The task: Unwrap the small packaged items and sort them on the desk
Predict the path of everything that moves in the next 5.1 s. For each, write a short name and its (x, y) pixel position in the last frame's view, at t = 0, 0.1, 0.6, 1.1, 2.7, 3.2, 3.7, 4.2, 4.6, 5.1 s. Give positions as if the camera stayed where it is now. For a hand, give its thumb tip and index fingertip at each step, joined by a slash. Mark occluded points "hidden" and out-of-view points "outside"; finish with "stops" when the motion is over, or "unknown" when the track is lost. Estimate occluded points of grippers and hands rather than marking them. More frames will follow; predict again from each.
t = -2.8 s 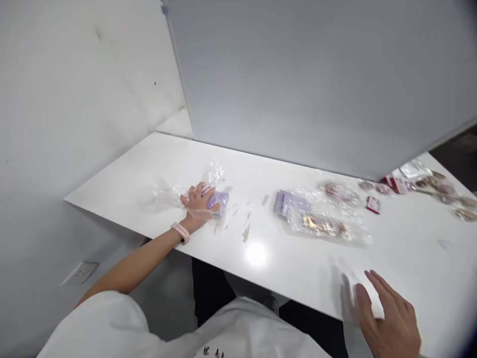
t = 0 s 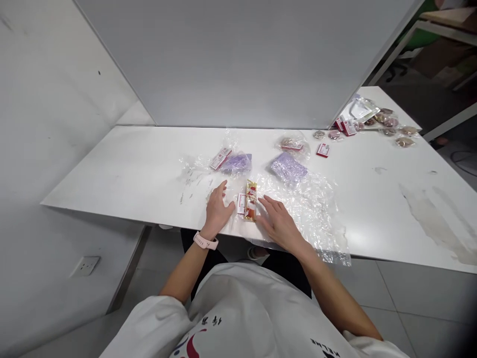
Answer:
gold foil snack packet: (250, 201) (250, 199) (250, 193) (257, 195) (358, 130) stops
small red and white packet: (241, 204) (241, 204) (247, 203) (262, 206) (346, 139) stops
clear plastic wrap sheet: (306, 217) (306, 217) (306, 217) (306, 217) (236, 212) (155, 189) (147, 177) stops
pair of red and white packets: (220, 158) (220, 158) (220, 158) (220, 158) (220, 158) (217, 161) (219, 164) (264, 205) (267, 209) (272, 213)
clear plastic wrap sheet: (224, 150) (224, 150) (224, 150) (224, 150) (224, 150) (220, 151) (216, 158) (289, 222) (289, 230) (288, 233)
left hand: (233, 203)/(229, 182) (229, 202)/(228, 185) (238, 199)/(237, 192) (252, 202)/(252, 193) (209, 208)/(220, 196) (165, 180)/(153, 177) (170, 182)/(157, 174) (255, 211)/(256, 205) (263, 206)/(267, 203) (274, 204)/(275, 199)
right hand: (258, 216)/(257, 199) (247, 216)/(250, 194) (250, 212)/(250, 191) (260, 210)/(257, 196) unknown

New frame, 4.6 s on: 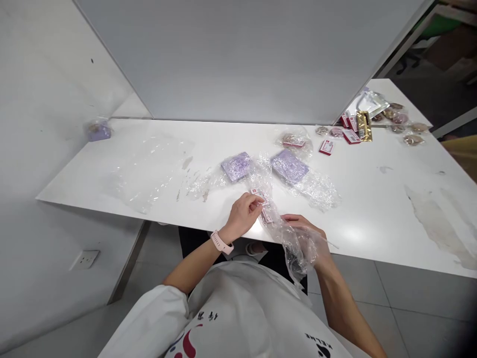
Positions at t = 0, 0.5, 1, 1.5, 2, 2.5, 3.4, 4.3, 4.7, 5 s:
pair of red and white packets: (265, 209) (270, 213) (275, 201) (279, 195) (285, 201) (299, 198) (320, 192) (383, 147) (368, 162) (368, 162)
clear plastic wrap sheet: (287, 231) (286, 235) (267, 232) (262, 227) (256, 220) (265, 219) (262, 211) (271, 204) (276, 204) (284, 232)
left hand: (260, 206)/(264, 202) (272, 203)/(273, 198) (233, 199)/(234, 194) (227, 200)/(228, 197) (219, 201)/(223, 199) (217, 202)/(221, 199) (212, 201)/(215, 198) (213, 200)/(214, 198) (227, 200)/(227, 200) (280, 260)/(286, 259)
right hand: (287, 231)/(283, 227) (277, 208)/(278, 206) (301, 200)/(298, 198) (283, 203)/(277, 193) (291, 208)/(290, 204) (321, 199)/(323, 204) (318, 189)/(322, 177) (377, 147)/(377, 142) (319, 215)/(319, 188) (282, 226)/(280, 227)

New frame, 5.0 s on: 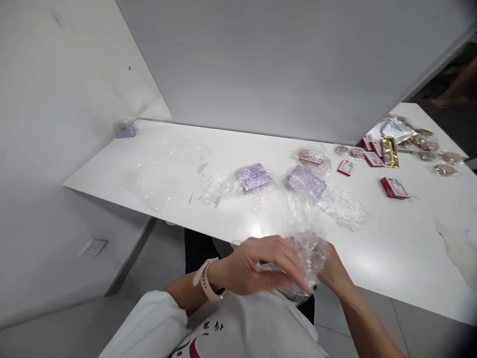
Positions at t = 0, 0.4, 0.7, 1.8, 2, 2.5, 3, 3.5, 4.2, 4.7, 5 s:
clear plastic wrap sheet: (302, 254) (223, 203) (149, 153) (143, 155) stops
stack of purple sachets: (253, 177) (253, 177) (253, 177) (264, 195) (270, 197) (260, 206) (267, 213) (283, 210) (275, 212) (285, 215) (294, 211)
clear plastic wrap sheet: (230, 185) (230, 185) (230, 185) (265, 222) (251, 214) (266, 227) (264, 229) (258, 221) (246, 196) (253, 200) (256, 196)
left hand: (298, 284)/(303, 283) (205, 212)/(216, 203) (159, 143)/(155, 147) (245, 198)/(246, 194) (217, 191)/(214, 184) (240, 185)/(240, 193) (238, 188)/(237, 190) (218, 179)/(220, 182) (258, 220)/(264, 214) (272, 219)/(271, 190) (279, 222)/(275, 190)
right hand: (294, 244)/(291, 245) (249, 238)/(241, 217) (270, 226)/(266, 223) (272, 202)/(283, 188) (276, 206)/(280, 196) (274, 213)/(279, 198) (281, 201)/(280, 188) (289, 210)/(288, 204) (271, 225)/(275, 202) (278, 224)/(281, 200) (296, 213)/(289, 205)

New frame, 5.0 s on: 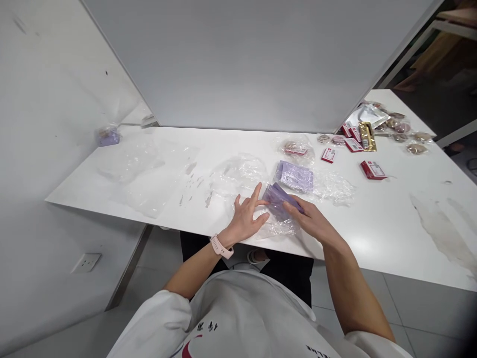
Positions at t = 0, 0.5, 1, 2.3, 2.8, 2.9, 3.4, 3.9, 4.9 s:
clear plastic wrap sheet: (143, 181) (143, 181) (143, 181) (146, 171) (177, 191) (176, 188) (153, 199) (79, 187) hidden
clear plastic wrap sheet: (128, 162) (128, 162) (128, 162) (136, 163) (173, 191) (171, 188) (138, 201) (64, 188) hidden
stack of purple sachets: (281, 202) (313, 196) (366, 148) hidden (314, 156) (314, 156) (314, 156) hidden hidden
clear plastic wrap sheet: (244, 191) (250, 194) (216, 195) (170, 187) (183, 198) (183, 194) (167, 202) (82, 187) hidden
wrapped silver foil packet: hidden hidden (129, 135) (129, 135) (129, 135) (129, 135) (129, 135) (129, 135) (119, 139)
left hand: (268, 214)/(262, 183) (245, 204)/(246, 210) (218, 214)/(220, 216) (163, 204)/(163, 193) (174, 194)/(178, 186) (172, 187)/(176, 182) (144, 194)/(156, 183) (92, 199)/(80, 189) (141, 204)/(143, 195)
right hand: (283, 204)/(277, 197) (326, 197)/(325, 212) (378, 140)/(378, 150) (149, 158)/(153, 143) (168, 191)/(170, 196) (170, 184)/(166, 186) (158, 205)/(144, 169) (104, 187)/(85, 179) (129, 145)/(119, 132)

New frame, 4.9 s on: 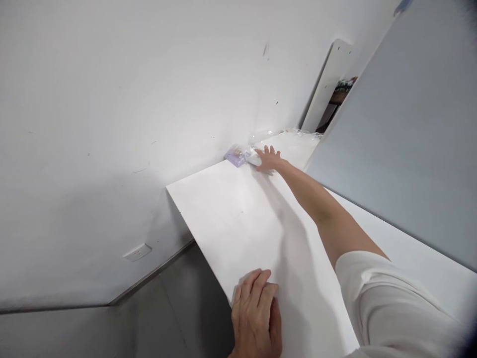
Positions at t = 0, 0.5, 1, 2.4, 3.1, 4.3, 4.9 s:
wrapped purple sachet with snack: (236, 156) (236, 156) (233, 165) (283, 241) (286, 241) outside outside
wrapped silver foil packet: (255, 158) (266, 193) (297, 230) (330, 278) (335, 282) hidden hidden
left hand: (269, 300)/(283, 291) (269, 300)/(279, 291) (250, 166)/(240, 145) (311, 305)/(309, 258) (318, 300)/(316, 255) outside unknown
right hand: (258, 168)/(258, 150) (280, 199)/(266, 188) (314, 244)/(297, 228) (289, 153)/(281, 149) (304, 233)/(290, 223) unknown

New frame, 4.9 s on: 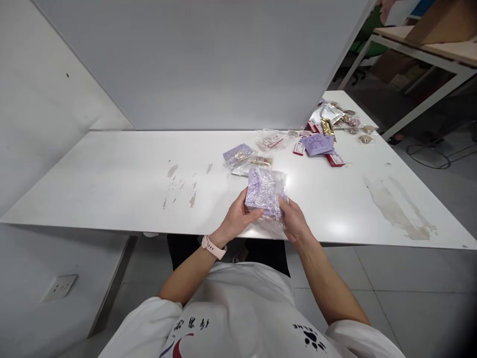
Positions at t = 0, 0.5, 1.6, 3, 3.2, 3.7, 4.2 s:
stack of purple sachets: (265, 191) (255, 198) (244, 200) (232, 189) (217, 203) (222, 199) (226, 202)
clear plastic wrap sheet: (268, 207) (248, 225) (264, 218) (241, 221) (236, 226) (248, 209) (249, 215)
left hand: (264, 208)/(257, 185) (252, 205)/(249, 200) (249, 199)/(246, 189) (219, 192)/(217, 184) (219, 196)/(206, 186) (213, 198)/(199, 178) (229, 216)/(217, 232)
right hand: (278, 195)/(271, 195) (269, 198)/(275, 186) (270, 219)/(269, 218) (236, 204)/(235, 193) (229, 219)/(226, 203) (268, 192)/(269, 197) (272, 189)/(270, 195)

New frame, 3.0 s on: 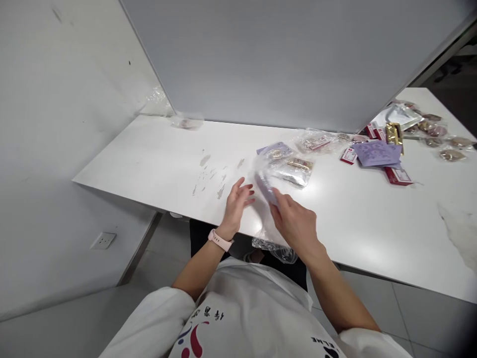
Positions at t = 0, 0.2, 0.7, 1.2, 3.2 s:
stack of purple sachets: (265, 188) (247, 200) (251, 196) (257, 201) (267, 214)
clear plastic wrap sheet: (270, 224) (264, 228) (278, 213) (279, 219) (297, 215)
left hand: (251, 189)/(248, 181) (250, 194)/(237, 180) (242, 193)/(231, 171) (259, 217)/(242, 230) (252, 180)/(253, 178)
right hand: (268, 205)/(267, 193) (257, 219)/(255, 202) (305, 199)/(305, 205) (312, 196)/(308, 203) (268, 206)/(269, 206)

